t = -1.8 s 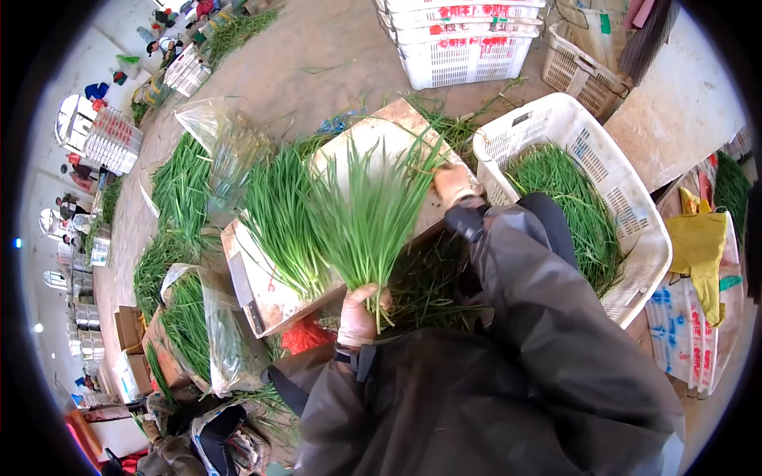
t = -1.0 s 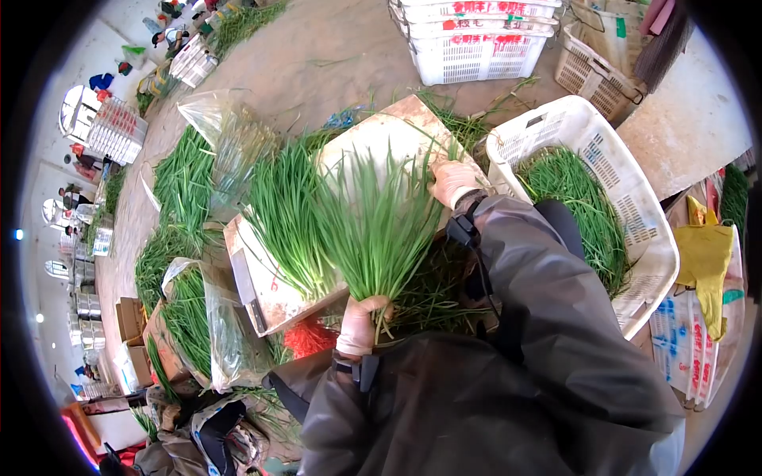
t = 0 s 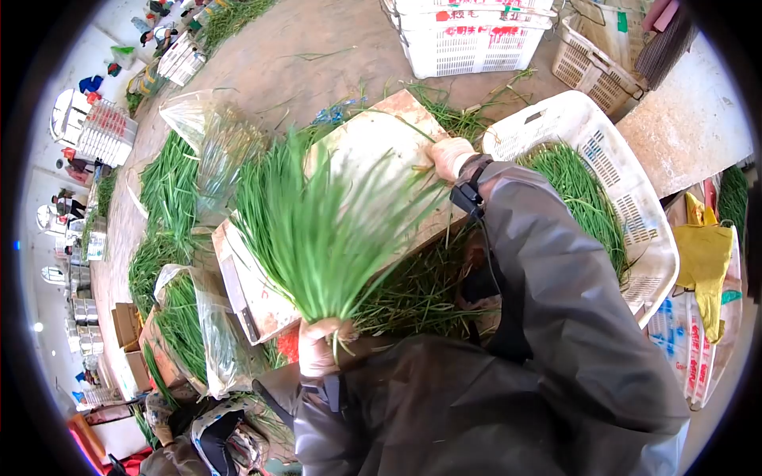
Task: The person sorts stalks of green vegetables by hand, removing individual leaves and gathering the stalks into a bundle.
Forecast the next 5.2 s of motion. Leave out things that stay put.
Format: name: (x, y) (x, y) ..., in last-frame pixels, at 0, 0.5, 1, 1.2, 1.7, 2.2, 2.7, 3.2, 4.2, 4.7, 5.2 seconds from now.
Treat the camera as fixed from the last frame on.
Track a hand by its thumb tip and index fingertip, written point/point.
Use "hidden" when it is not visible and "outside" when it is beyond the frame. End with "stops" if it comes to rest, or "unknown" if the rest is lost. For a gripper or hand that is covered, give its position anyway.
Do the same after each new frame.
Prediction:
bunch of green chives: (327, 244) (303, 240) (313, 236) (316, 235) (327, 237) (342, 236) (339, 241) (361, 230) (381, 235) (378, 231) (321, 219)
left hand: (333, 324)/(333, 298) (314, 309)/(319, 302) (328, 310)/(331, 303) (336, 308)/(339, 298) (351, 318)/(347, 288) (361, 321)/(357, 298) (357, 311)/(355, 293) (382, 287)/(380, 273) (448, 334)/(451, 311) (379, 284)/(384, 263) (383, 252)/(369, 235)
right hand: (440, 162)/(435, 159) (450, 160)/(445, 155) (455, 167)/(453, 153) (451, 223)/(447, 207) (425, 166)/(414, 174) (412, 164)/(412, 167) (464, 138)/(466, 121) (389, 291)/(385, 291) (400, 277)/(390, 264) (400, 279)/(387, 261) (389, 303)/(378, 265)

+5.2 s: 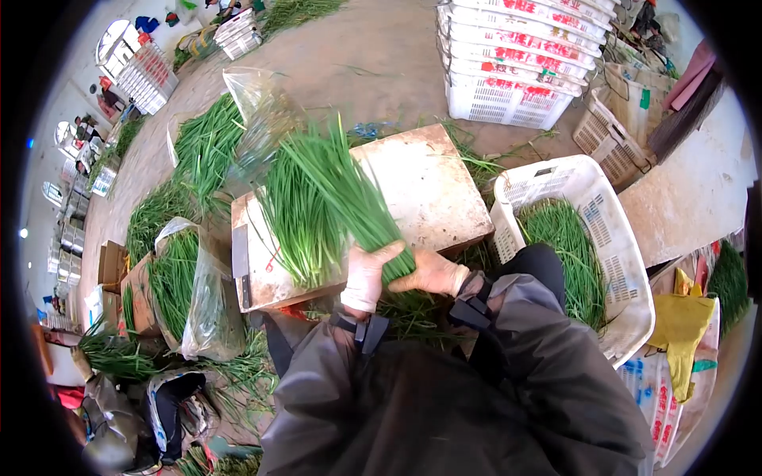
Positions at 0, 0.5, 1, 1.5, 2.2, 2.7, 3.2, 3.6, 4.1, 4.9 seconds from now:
bunch of green chives: (355, 205) (377, 164) (395, 159) (400, 160) (394, 165) (390, 204) (328, 223) (301, 239) (294, 246) (299, 245)
left hand: (399, 242)/(390, 227) (421, 217)/(413, 200) (419, 207)/(410, 190) (415, 206)/(409, 189) (412, 206)/(409, 192) (403, 214)/(410, 197) (329, 210)/(336, 189) (294, 224)/(303, 200) (284, 233)/(290, 204) (285, 232)/(293, 200)
right hand: (392, 289)/(388, 258) (393, 241)/(387, 214) (395, 235)/(391, 217) (396, 230)/(395, 211) (396, 230)/(398, 216) (392, 247)/(377, 222) (397, 253)/(385, 266) (392, 276)/(395, 282) (426, 284)/(429, 283) (407, 310)/(390, 275)

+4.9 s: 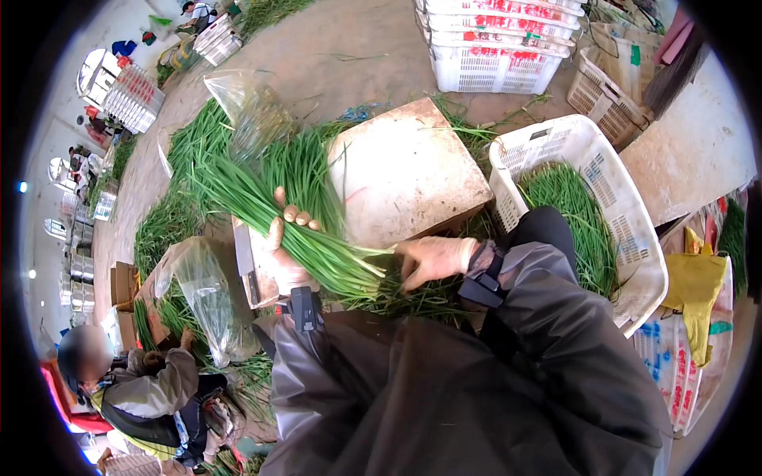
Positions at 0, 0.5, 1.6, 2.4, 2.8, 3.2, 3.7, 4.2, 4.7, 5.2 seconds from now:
bunch of green chives: (292, 232) (293, 230) (322, 218) (322, 215) (316, 211) (309, 199) (361, 178) (367, 180) (363, 185) (323, 211)
left hand: (276, 221)/(282, 189) (277, 220)/(283, 187) (322, 221)/(330, 184) (322, 225)/(333, 187) (316, 210)/(319, 181) (342, 205)/(340, 186) (342, 189)/(337, 171) (303, 201)/(304, 196) (361, 223)/(386, 212) (360, 226)/(357, 206)
right hand: (409, 285)/(389, 252) (426, 262)/(425, 258) (396, 219)/(393, 215) (419, 189)/(420, 175) (404, 200)/(388, 206) (381, 263)/(382, 195) (399, 232)/(378, 221) (405, 224)/(374, 218) (400, 230)/(374, 227) (380, 248)/(383, 228)

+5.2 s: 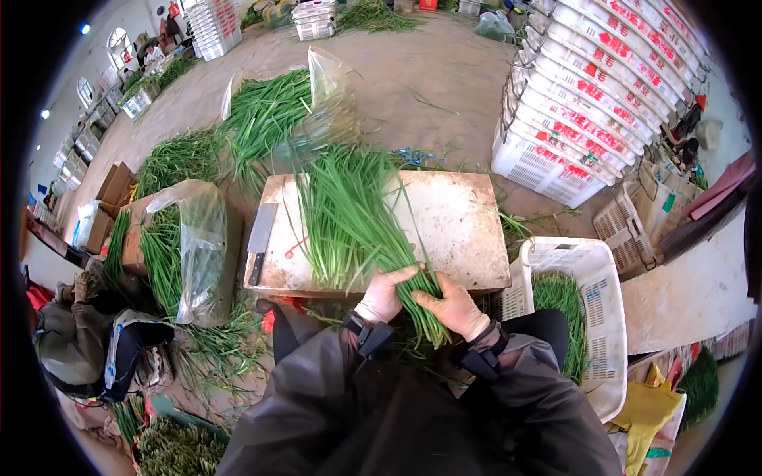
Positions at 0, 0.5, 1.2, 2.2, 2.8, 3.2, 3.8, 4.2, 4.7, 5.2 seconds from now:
bunch of green chives: (381, 238) (390, 237) (395, 240) (396, 240) (405, 249) (404, 247) (401, 242) (396, 237) (377, 230) (379, 232)
single chive leaf: hidden hidden hidden hidden hidden hidden hidden hidden (372, 381) (391, 392)
left hand: (413, 268)/(413, 249) (413, 269)/(414, 235) (416, 262)/(422, 239) (415, 261)/(416, 239) (420, 269)/(428, 248) (419, 270)/(422, 245) (424, 269)/(423, 246) (421, 264)/(417, 240) (405, 253)/(402, 235) (408, 256)/(405, 237)
right hand: (419, 293)/(424, 277) (432, 278)/(425, 279) (434, 294)/(440, 273) (425, 292)/(436, 276) (436, 278)/(433, 273) (441, 273)/(447, 274) (437, 283)/(442, 279) (436, 282)/(437, 281) (424, 329)/(420, 311) (429, 381)/(419, 371)

